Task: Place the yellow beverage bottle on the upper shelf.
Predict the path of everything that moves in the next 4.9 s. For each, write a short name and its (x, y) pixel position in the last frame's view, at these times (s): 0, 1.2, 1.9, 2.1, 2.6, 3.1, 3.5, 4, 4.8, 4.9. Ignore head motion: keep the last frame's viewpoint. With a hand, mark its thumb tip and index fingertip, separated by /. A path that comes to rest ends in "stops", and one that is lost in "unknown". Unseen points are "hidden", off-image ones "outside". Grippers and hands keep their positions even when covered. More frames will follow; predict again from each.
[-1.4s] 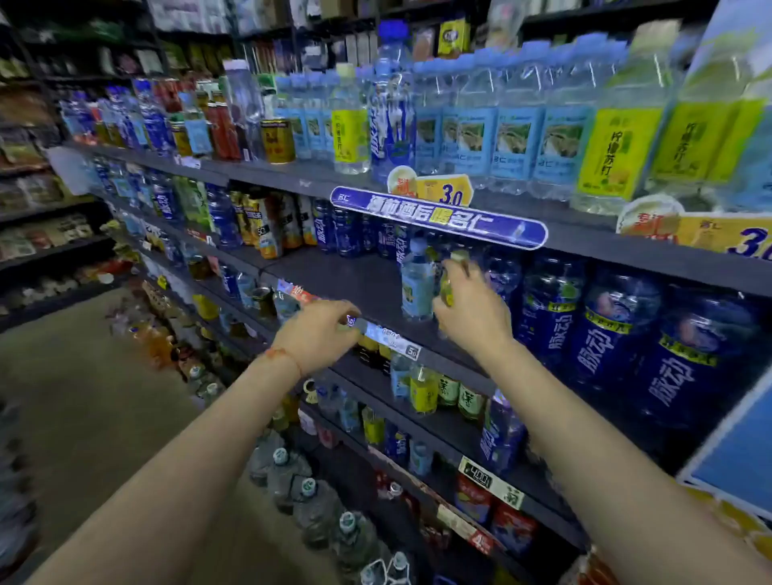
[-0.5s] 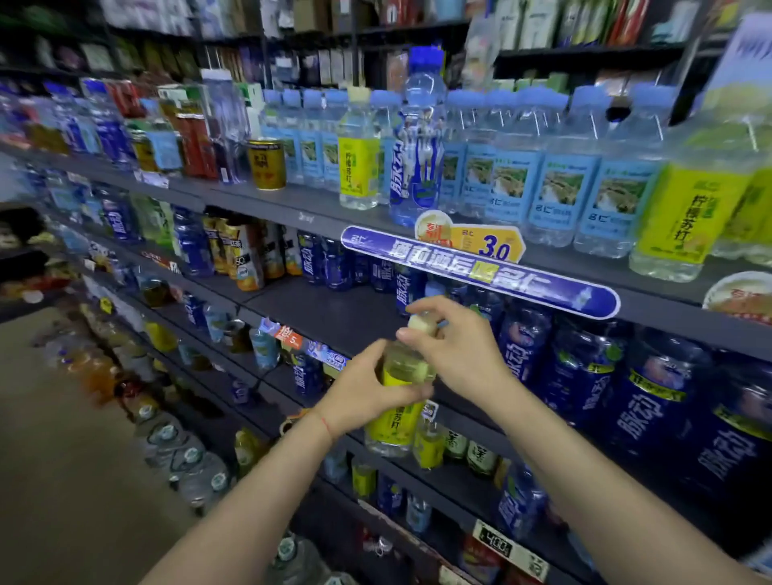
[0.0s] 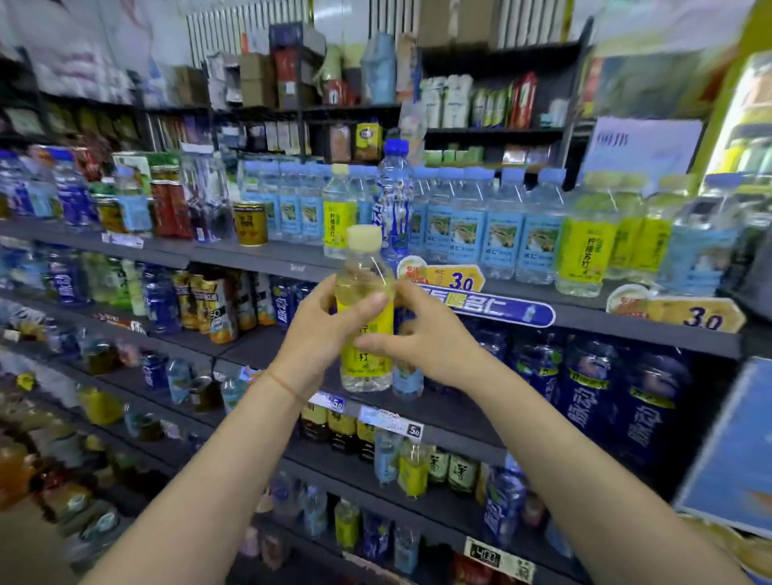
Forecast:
yellow-label beverage bottle: (365, 314) (631, 241) stops
clear water bottle with light blue label: (702, 241) (702, 241) (702, 241) (702, 241) (689, 241) (702, 225) (599, 189) (307, 222) (296, 215) (295, 214)
left hand: (386, 299)/(378, 276) (604, 278)/(592, 231) (675, 280)/(647, 245) (697, 289)/(660, 260) (725, 281)/(648, 259) (724, 267)/(679, 219) (604, 253)/(594, 199) (336, 244)/(314, 226) (307, 231)/(284, 215) (306, 234)/(285, 216)
right hand: (355, 340)/(369, 297) (626, 249)/(659, 235) (715, 220)/(708, 208) (736, 222)/(753, 209) (675, 256)/(688, 243) (690, 255)/(708, 221) (584, 242)/(608, 193) (386, 214)/(414, 188) (323, 223)/(358, 211) (322, 224)/(360, 218)

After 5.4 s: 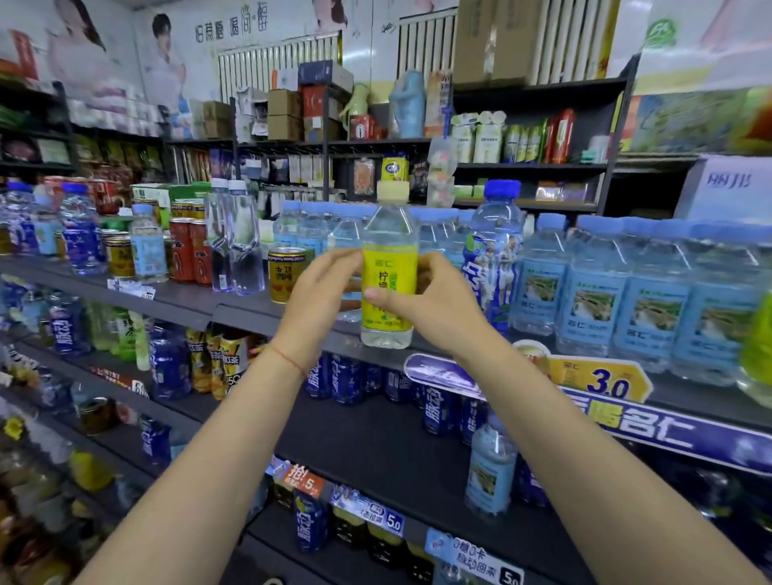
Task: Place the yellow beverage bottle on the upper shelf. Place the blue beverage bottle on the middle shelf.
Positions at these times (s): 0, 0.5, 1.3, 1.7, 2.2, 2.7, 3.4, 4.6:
yellow-label beverage bottle: (390, 268) outside outside outside outside hidden hidden hidden
blue beverage bottle: (492, 259) (492, 259) (492, 259) (492, 259) (492, 259) (483, 267) (331, 420) (325, 370)
left hand: (363, 256)/(368, 251) outside outside outside (564, 337)/(546, 311) (417, 337)/(424, 318) (300, 418)/(320, 421) (296, 379)/(306, 382)
right hand: (363, 290)/(399, 269) (765, 300)/outside outside outside (650, 337)/(632, 327) (454, 277)/(502, 267) (307, 464)/(335, 410) (328, 398)/(321, 397)

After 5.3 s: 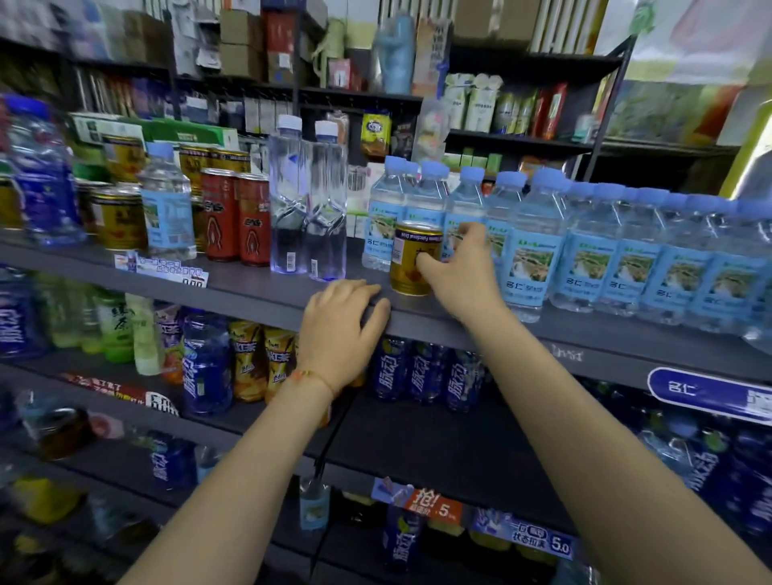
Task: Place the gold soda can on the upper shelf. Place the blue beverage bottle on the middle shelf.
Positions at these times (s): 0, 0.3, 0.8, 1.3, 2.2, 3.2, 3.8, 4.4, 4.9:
gold soda can: (414, 259) (415, 259) (413, 270) (310, 426) outside (98, 138) (103, 159) stops
blue beverage bottle: (42, 172) (42, 172) (42, 172) (42, 172) (42, 172) (42, 172) (42, 172) (28, 173) outside
left hand: (383, 300)/(376, 292) (381, 300)/(375, 290) (327, 316)/(343, 302) (264, 387)/(305, 407) outside (27, 203)/outside (0, 182)/outside outside outside
right hand: (419, 251)/(449, 232) (388, 258)/(429, 247) (394, 264)/(402, 253) (334, 388)/(281, 419) outside (54, 135)/(106, 125) (61, 150)/(101, 148) outside/(23, 162) outside

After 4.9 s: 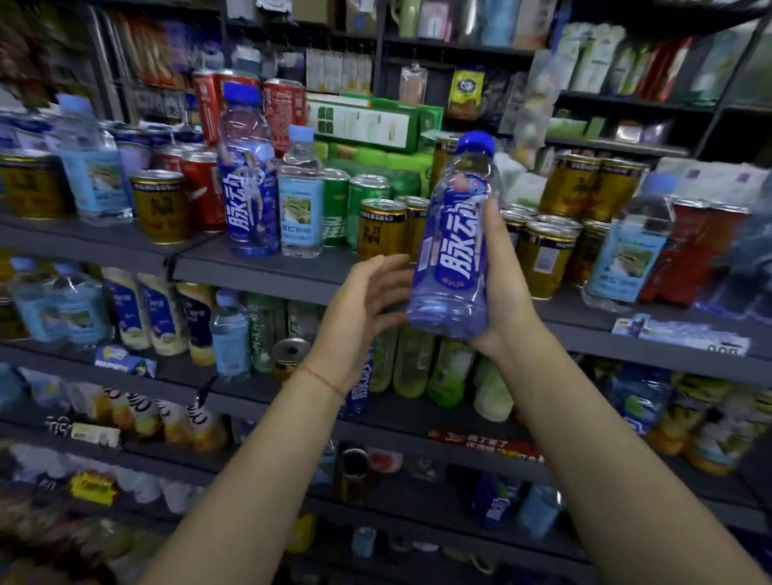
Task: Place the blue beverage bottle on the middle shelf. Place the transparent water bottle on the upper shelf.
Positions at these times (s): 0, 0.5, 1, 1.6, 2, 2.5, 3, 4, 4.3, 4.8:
blue beverage bottle: (456, 238) outside outside outside outside outside stops
left hand: (379, 259)/(412, 260) outside outside outside outside outside outside outside outside outside
right hand: (484, 213)/(440, 223) outside outside outside outside outside outside outside outside outside

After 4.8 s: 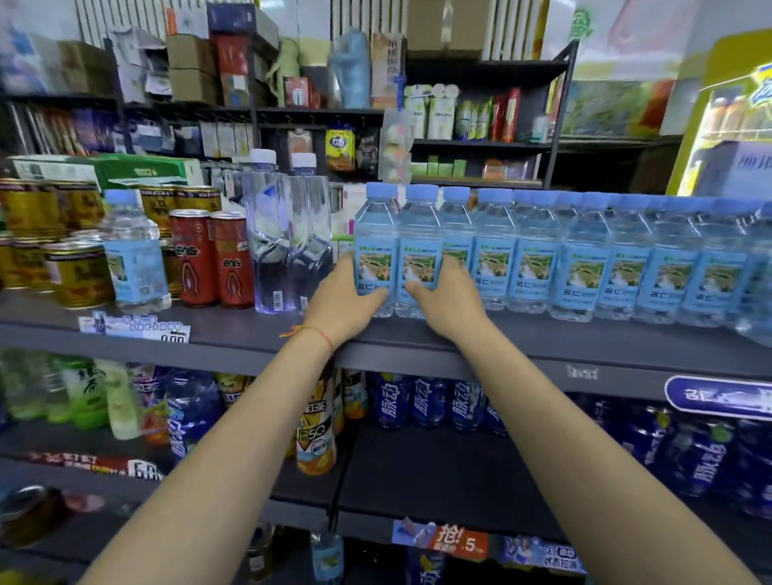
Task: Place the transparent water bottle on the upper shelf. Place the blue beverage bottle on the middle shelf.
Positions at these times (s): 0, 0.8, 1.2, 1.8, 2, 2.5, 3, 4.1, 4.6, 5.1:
clear water bottle with light blue label: (134, 253) (134, 253) (137, 249) (225, 180) (335, 179) (469, 253) (462, 254) hidden hidden (461, 254)
blue beverage bottle: (425, 567) (425, 567) (425, 567) (425, 567) (425, 567) (425, 567) (425, 567) (428, 574) outside (385, 499)
left hand: (384, 288)/(370, 259) (118, 287)/(107, 269) (158, 272)/(128, 262) (245, 191)/(229, 178) (305, 175)/(332, 179) (434, 293)/(408, 231) (428, 294)/(413, 231) outside outside (398, 582)/(372, 486)
right hand: (410, 279)/(443, 257) (153, 284)/(160, 265) (159, 293)/(151, 258) (223, 227)/(248, 196) (302, 208)/(352, 190) (444, 265)/(478, 267) (464, 294)/(492, 256) outside/(443, 575) outside/(389, 575) (357, 564)/(364, 520)

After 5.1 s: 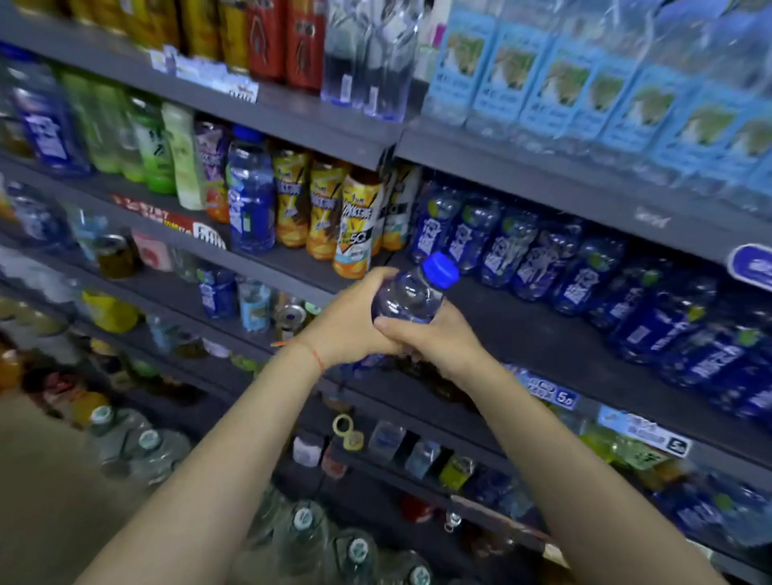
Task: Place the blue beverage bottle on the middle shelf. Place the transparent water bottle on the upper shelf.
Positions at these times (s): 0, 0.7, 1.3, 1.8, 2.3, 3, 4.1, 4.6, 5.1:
blue beverage bottle: (408, 302) (419, 253) (421, 238) stops
clear water bottle with light blue label: (345, 346) (345, 346) (345, 346) (345, 346) (333, 341) (340, 232) (641, 92) stops
left hand: (408, 348)/(402, 282) (433, 264)/(426, 241) (381, 272)/(393, 269) (305, 348)/(314, 352) (289, 364)/(297, 372) (390, 216)/(356, 199) (641, 194)/(577, 180) (621, 193)/(575, 177) (460, 269)/(463, 275)
right hand: (377, 329)/(388, 306) (421, 249)/(443, 243) (414, 264)/(405, 257) (346, 356)/(347, 352) (318, 330)/(337, 327) (349, 252)/(357, 221) (621, 123)/(650, 104) (648, 147)/(666, 136) (555, 264)/(554, 275)

